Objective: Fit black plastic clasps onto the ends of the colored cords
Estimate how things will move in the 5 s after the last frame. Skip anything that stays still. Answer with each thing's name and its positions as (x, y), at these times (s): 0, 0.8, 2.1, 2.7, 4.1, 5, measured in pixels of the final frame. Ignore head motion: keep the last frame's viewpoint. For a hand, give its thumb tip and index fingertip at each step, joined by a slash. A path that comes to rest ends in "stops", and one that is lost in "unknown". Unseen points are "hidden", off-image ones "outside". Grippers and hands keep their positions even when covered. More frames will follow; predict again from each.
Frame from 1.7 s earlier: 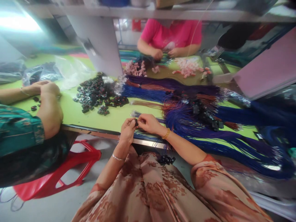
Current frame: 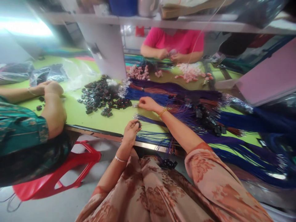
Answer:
black plastic clasp: hidden hidden hidden hidden (128, 120) (135, 125)
brown cord: (164, 110) (168, 125) (169, 127) (174, 134) hidden hidden
left hand: (140, 124)/(137, 121) (139, 122)/(137, 120) (141, 123)/(138, 121) (137, 121)/(136, 118) (127, 121)/(127, 117) (134, 124)/(135, 120)
right hand: (141, 105)/(140, 107) (144, 122)/(144, 123) (143, 126)/(141, 123) (185, 107)/(185, 101) (141, 125)/(139, 125) (139, 125)/(141, 129)

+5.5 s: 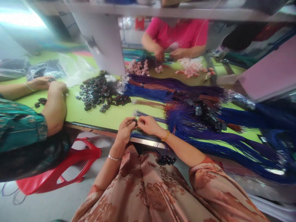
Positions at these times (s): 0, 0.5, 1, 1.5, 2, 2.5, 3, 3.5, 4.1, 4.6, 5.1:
purple cord: hidden hidden (167, 123) (167, 125) (169, 128) (169, 130) (166, 129) stops
right hand: (138, 123)/(139, 126) (143, 115)/(143, 117) (149, 111)/(149, 111) (140, 117)/(140, 118) (140, 122)/(142, 123) (141, 123)/(141, 124) (143, 112)/(142, 114) (148, 105)/(149, 106) (149, 107)/(148, 105) (149, 103)/(148, 104) (139, 110)/(139, 111)

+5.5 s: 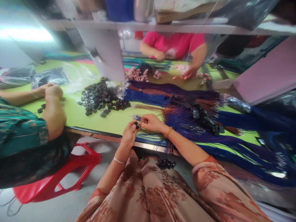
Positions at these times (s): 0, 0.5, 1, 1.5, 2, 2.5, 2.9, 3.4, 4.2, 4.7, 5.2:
black plastic clasp: (137, 126) (138, 125) (138, 125) (193, 105) (191, 109) (187, 106) stops
black plastic clasp: hidden hidden hidden hidden (105, 113) (106, 117) (119, 120) (128, 124) (130, 126) (130, 128) (133, 128)
brown cord: (166, 125) (167, 127) (168, 128) (173, 134) hidden hidden hidden hidden hidden hidden hidden
left hand: (137, 125)/(136, 122) (139, 125)/(136, 122) (139, 125)/(137, 123) (137, 122)/(136, 121) (108, 116)/(105, 111) (109, 120)/(107, 114) (120, 121)/(118, 117) (128, 126)/(127, 120) (131, 128)/(129, 122) (131, 130)/(129, 125) (133, 128)/(131, 124)
right hand: (142, 124)/(143, 125) (141, 125)/(141, 125) (140, 126)/(141, 125) (192, 104)/(196, 96) (184, 109)/(184, 102) (138, 127)/(138, 127) (137, 123)/(136, 124) (134, 125)/(135, 127) (134, 128)/(133, 129) (139, 121)/(139, 124) (143, 115)/(142, 115)

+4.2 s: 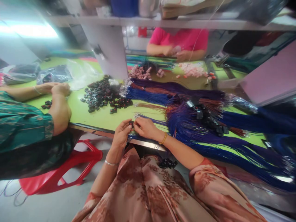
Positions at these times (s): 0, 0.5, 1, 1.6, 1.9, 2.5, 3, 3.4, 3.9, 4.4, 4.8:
black plastic clasp: (132, 124) (132, 126) (134, 126) (135, 124) (136, 124) (136, 125) (137, 126) (135, 124) (137, 125) (138, 125) (139, 125)
purple cord: hidden hidden (166, 125) (168, 127) (168, 130) (169, 131) (168, 133) (164, 134) (164, 134) hidden hidden
brown cord: hidden hidden hidden hidden hidden hidden hidden (164, 110) (164, 115) (168, 125) (168, 128)
left hand: (133, 126)/(131, 120) (133, 128)/(131, 123) (135, 126)/(133, 122) (134, 123)/(133, 120) (135, 123)/(135, 119) (136, 124)/(136, 121) (137, 125)/(135, 123) (135, 124)/(133, 121) (136, 124)/(135, 121) (136, 124)/(136, 120) (139, 125)/(138, 121)
right hand: (136, 126)/(135, 127) (141, 119)/(141, 122) (145, 113)/(144, 114) (140, 120)/(140, 121) (141, 124)/(142, 125) (141, 126)/(141, 126) (140, 127)/(141, 129) (141, 111)/(140, 112) (138, 116)/(138, 117) (143, 125)/(144, 125) (142, 125)/(142, 125)

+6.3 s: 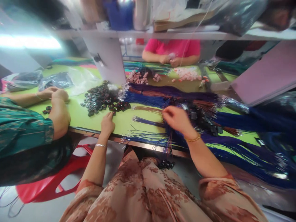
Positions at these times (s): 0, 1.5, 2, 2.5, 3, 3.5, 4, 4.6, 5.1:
black plastic clasp: (113, 113) (129, 124) (131, 126) (133, 127) (132, 127) (136, 124) stops
left hand: (112, 120)/(115, 113) (129, 125)/(130, 121) (131, 125)/(131, 122) (133, 126)/(131, 124) (132, 126)/(131, 124) (136, 124)/(135, 122) (135, 124)/(134, 122) (134, 124)/(134, 122) (136, 124)/(134, 122)
right hand: (166, 114)/(164, 115) (135, 127)/(136, 127) (135, 128)/(136, 128) (135, 128)/(136, 130) (146, 121)/(146, 121) (147, 118)/(147, 118) (137, 121)/(137, 122) (137, 126)/(139, 126) (137, 127)/(139, 127)

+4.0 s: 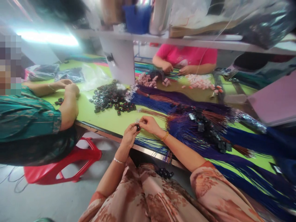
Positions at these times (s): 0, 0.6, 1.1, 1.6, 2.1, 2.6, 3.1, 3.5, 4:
purple cord: (166, 133) (165, 137) (166, 137) (166, 137) (164, 140) (163, 141) (163, 141) hidden hidden
brown cord: hidden hidden hidden hidden hidden (168, 116) (167, 120) (167, 130) (167, 131)
right hand: (140, 124)/(140, 125) (140, 129)/(141, 129) (139, 129)/(141, 130) (140, 128)/(141, 129) (153, 114)/(152, 113) (153, 111)/(152, 112) (141, 115)/(141, 116) (143, 126)/(143, 127) (142, 127)/(142, 127)

